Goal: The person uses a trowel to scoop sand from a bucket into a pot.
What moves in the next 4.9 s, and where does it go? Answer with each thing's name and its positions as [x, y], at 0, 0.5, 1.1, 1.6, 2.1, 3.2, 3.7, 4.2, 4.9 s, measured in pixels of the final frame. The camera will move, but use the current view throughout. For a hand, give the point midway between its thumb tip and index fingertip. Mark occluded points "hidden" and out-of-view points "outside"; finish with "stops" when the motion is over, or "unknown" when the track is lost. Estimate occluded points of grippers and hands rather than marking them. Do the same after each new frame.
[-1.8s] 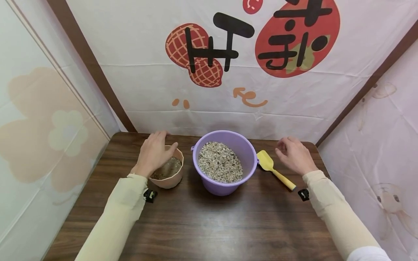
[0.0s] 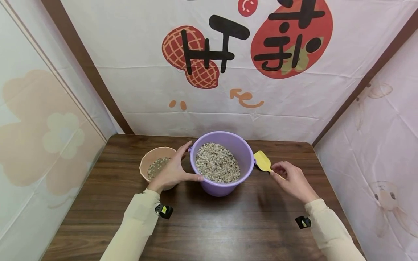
yellow plastic trowel: [270, 171] [270, 171] [270, 171] [270, 171] [271, 171] [273, 172] [274, 170] [276, 166] [281, 157]
right hand: [263, 172] [267, 175] [271, 175] [271, 177] [269, 179] [272, 175] [272, 172] [275, 168] [284, 159]

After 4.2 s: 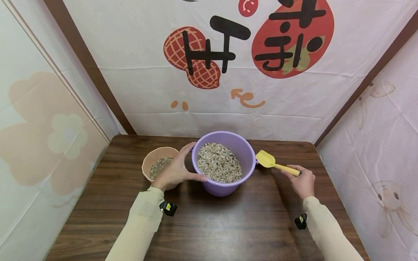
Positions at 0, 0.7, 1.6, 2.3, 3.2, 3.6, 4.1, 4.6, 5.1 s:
yellow plastic trowel: [277, 166] [283, 157] [281, 149] [258, 152] [239, 153] [236, 154] [231, 155] [229, 156] [228, 156]
right hand: [276, 168] [285, 159] [286, 151] [261, 150] [236, 150] [234, 150] [229, 151] stops

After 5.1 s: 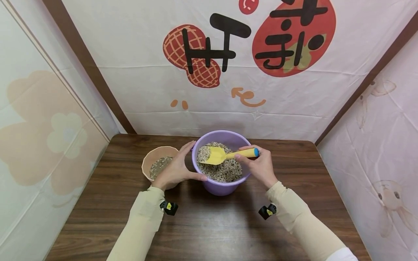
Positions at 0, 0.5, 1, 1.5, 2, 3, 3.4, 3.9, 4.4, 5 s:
yellow plastic trowel: [229, 156] [234, 154] [242, 154] [243, 155] [242, 155] [242, 155] [240, 152] [224, 145] [201, 143] [189, 146]
right hand: [229, 152] [237, 150] [246, 152] [247, 152] [247, 152] [247, 152] [245, 149] [228, 142] [203, 139] [187, 142]

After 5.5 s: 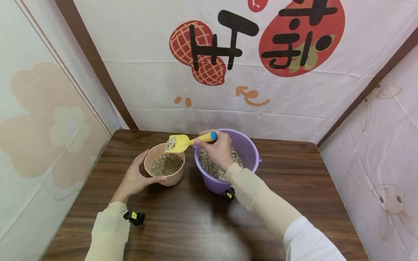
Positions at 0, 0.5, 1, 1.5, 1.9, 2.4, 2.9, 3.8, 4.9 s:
yellow plastic trowel: [191, 142] [195, 142] [199, 143] [199, 145] [204, 144] [218, 142] [233, 145] [250, 153] [254, 155]
right hand: [188, 137] [192, 137] [194, 140] [194, 143] [201, 142] [220, 139] [237, 143] [253, 151] [258, 153]

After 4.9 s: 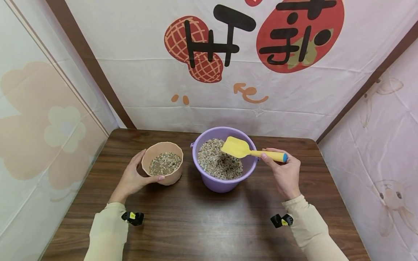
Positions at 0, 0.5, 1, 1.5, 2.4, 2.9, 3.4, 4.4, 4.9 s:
yellow plastic trowel: [253, 153] [253, 153] [254, 153] [254, 154] [251, 157] [248, 157] [242, 158] [240, 155] [236, 154]
right hand: [256, 151] [256, 151] [257, 151] [257, 152] [253, 154] [248, 153] [242, 154] [239, 149] [234, 150]

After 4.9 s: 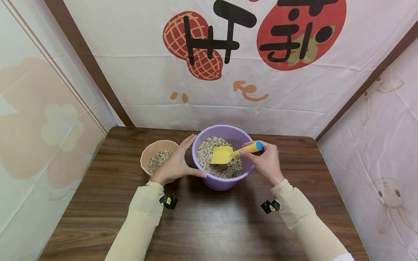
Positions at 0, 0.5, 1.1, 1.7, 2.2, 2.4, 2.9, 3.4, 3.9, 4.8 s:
yellow plastic trowel: [236, 153] [231, 151] [226, 150] [233, 147] [245, 145] [247, 147] [248, 147] [248, 148] [247, 148] [243, 147]
right hand: [234, 148] [229, 146] [226, 145] [239, 142] [250, 142] [253, 144] [254, 144] [254, 145] [254, 145] [249, 143]

